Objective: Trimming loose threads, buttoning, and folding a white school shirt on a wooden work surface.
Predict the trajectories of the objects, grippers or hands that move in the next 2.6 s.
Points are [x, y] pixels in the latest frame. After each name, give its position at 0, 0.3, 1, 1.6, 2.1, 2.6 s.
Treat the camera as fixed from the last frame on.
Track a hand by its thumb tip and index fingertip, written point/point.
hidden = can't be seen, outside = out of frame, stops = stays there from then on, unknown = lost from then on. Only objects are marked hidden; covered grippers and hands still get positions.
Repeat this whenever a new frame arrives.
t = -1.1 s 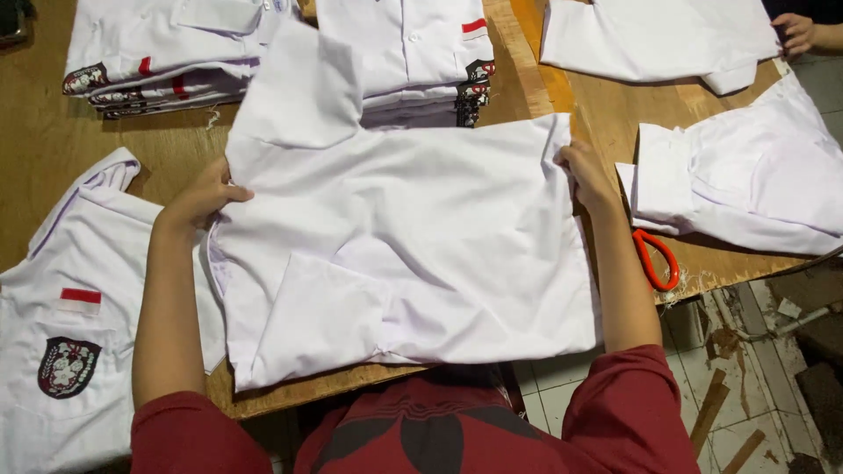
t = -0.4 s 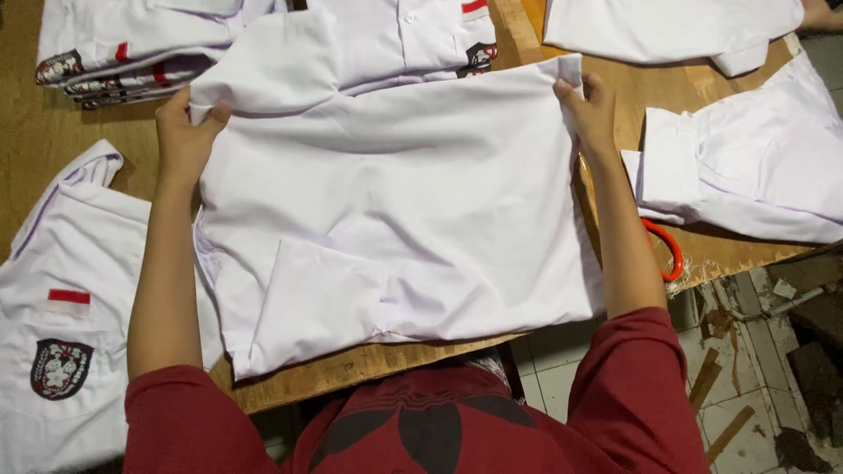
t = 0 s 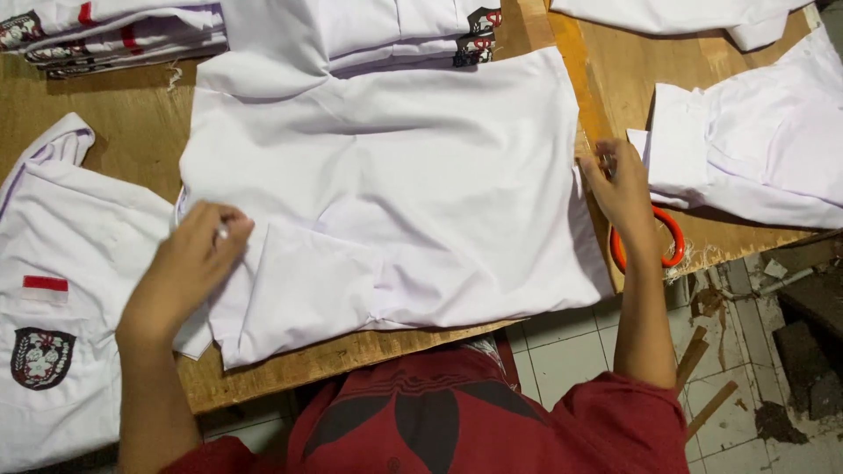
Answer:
white short-sleeved school shirt: [393, 198] [388, 195] [385, 210] stops
left hand: [246, 225]/[243, 229] [294, 298]/[281, 284] [222, 369]/[234, 375] [212, 302]/[186, 300] [181, 231]/[179, 235] [179, 235]/[130, 201]
right hand: [585, 158]/[596, 146] [582, 228]/[588, 230] [614, 262]/[616, 274] [593, 273]/[626, 304] [600, 253]/[626, 289] [603, 250]/[613, 256]

